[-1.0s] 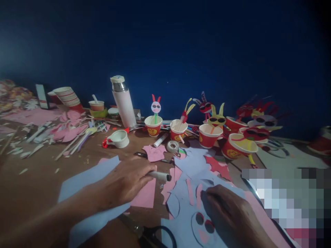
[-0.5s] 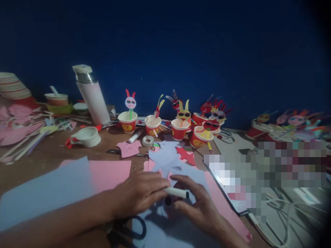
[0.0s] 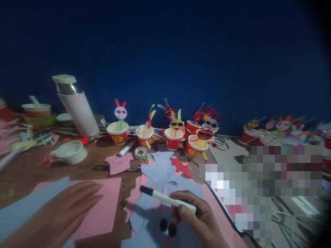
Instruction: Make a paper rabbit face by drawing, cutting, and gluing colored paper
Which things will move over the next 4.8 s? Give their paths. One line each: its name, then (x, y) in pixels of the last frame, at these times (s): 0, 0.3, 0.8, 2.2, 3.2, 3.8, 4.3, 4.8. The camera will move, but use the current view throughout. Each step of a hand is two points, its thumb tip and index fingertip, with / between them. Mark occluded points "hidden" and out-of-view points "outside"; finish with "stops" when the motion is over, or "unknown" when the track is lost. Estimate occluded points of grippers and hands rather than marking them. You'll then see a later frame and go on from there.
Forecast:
white marker pen: (168, 200) (165, 202) (161, 208) (161, 215) (162, 209) (173, 196) (174, 196) (170, 197)
black marker cap: (146, 190) (144, 194) (140, 202) (139, 209) (141, 203) (152, 188) (153, 188) (149, 189)
blue paper sheet: (28, 210) outside outside outside (20, 230) (20, 227) stops
pink paper sheet: (101, 207) (84, 207) (68, 212) (102, 207) (84, 205) (71, 234) stops
pink paper circle: hidden hidden (108, 198) (108, 198) (108, 198) (108, 199) (132, 194) (134, 192)
right hand: (181, 206)/(171, 201) (172, 203)/(168, 200) (165, 209)/(164, 204) (166, 217)/(160, 211) (168, 213)/(162, 207) (180, 201)/(175, 194) (182, 200)/(175, 194) (179, 201)/(175, 198)

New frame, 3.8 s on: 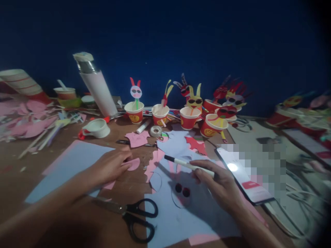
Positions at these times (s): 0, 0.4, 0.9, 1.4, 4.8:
white marker pen: (189, 165) (190, 166) (186, 166) (188, 175) hidden
black marker cap: (169, 158) (170, 158) (167, 158) (163, 176) hidden
pink paper circle: (133, 164) (152, 162) stops
left hand: (134, 162)/(129, 164) (146, 163)/(156, 153) (160, 162)/(164, 152) (166, 179)/(169, 181) (181, 226)/(169, 235)
right hand: (196, 170)/(190, 165) (198, 169)/(191, 165) (196, 169)/(191, 167) (196, 180)/(189, 174) unknown

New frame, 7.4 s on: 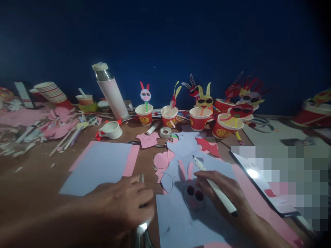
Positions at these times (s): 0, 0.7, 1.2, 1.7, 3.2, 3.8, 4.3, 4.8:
white marker pen: (215, 187) (228, 181) (222, 174) (217, 174) (210, 180) (213, 185) (214, 188) (217, 179)
black marker cap: (235, 214) (258, 203) (250, 186) (239, 183) (227, 186) (231, 187) stops
black-handled scissors: (142, 220) (139, 164) stops
left hand: (135, 211)/(144, 215) (157, 182)/(166, 181) (171, 183)/(184, 176) (172, 189)/(183, 180) (169, 183)/(182, 180) (170, 180)/(181, 179) stops
right hand: (205, 186)/(198, 176) (222, 181)/(206, 164) (211, 171)/(210, 168) (206, 172)/(204, 169) (198, 178)/(194, 173) (200, 183)/(195, 182) (198, 185)/(195, 183) (205, 174)/(203, 175)

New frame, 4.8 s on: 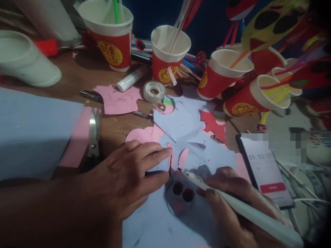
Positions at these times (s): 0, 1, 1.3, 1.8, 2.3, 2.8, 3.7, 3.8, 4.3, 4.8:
white marker pen: (241, 207) (231, 204) (231, 202) (224, 198) (231, 196) (232, 196) (223, 190) (222, 189) (228, 190) (223, 185)
black marker cap: (277, 239) (281, 233) (282, 233) (271, 225) (280, 226) (282, 224) (270, 216) (269, 215) (276, 220) (270, 212)
right hand: (213, 186)/(208, 185) (202, 186)/(199, 187) (203, 184)/(199, 182) (200, 181)/(196, 179) (205, 181)/(202, 176) (203, 180)/(200, 176) (198, 179)/(195, 175) (197, 179)/(195, 175) (202, 178)/(200, 172) (200, 174)/(201, 170)

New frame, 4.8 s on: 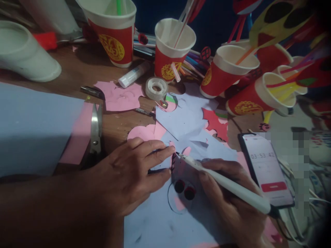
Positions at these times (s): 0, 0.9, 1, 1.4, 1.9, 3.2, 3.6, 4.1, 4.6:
white marker pen: (227, 183) (222, 182) (222, 184) (226, 184) (230, 184) (220, 183) (222, 187) (229, 191) (223, 192)
black marker cap: (275, 211) (263, 209) (265, 211) (273, 212) (278, 215) (260, 210) (265, 214) (281, 222) (268, 218)
right hand: (202, 173)/(204, 168) (198, 174)/(199, 168) (198, 174)/(200, 170) (202, 173)/(204, 169) (204, 172)/(206, 168) (194, 173)/(196, 168) (196, 176)/(198, 170) (204, 175)/(205, 173) (196, 180)/(196, 173)

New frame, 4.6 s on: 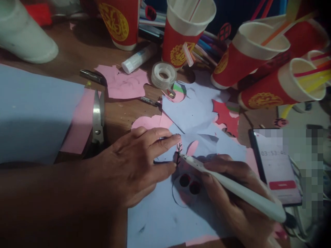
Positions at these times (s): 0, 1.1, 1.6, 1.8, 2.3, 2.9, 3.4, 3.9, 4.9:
white marker pen: (235, 189) (244, 196) (243, 199) (242, 198) (278, 201) (283, 201) (284, 204) (243, 177) (228, 170)
black marker cap: (290, 220) (307, 234) (302, 233) (302, 231) outside hidden hidden (297, 215) (272, 200)
left hand: (156, 171)/(174, 171) (155, 172)/(173, 171) (156, 171)/(172, 171) (155, 171)/(173, 170) (152, 170)/(176, 171) (147, 170)/(170, 166) (150, 173)/(166, 167) (154, 169)/(173, 167) (155, 165)/(173, 166)
right hand: (203, 175)/(205, 168) (207, 182)/(210, 175) (209, 177)/(211, 178) (208, 176)/(210, 180) (236, 179)/(241, 176) (235, 176)/(245, 174) (234, 180)/(247, 180) (221, 171)/(221, 160) (209, 162)/(211, 156)

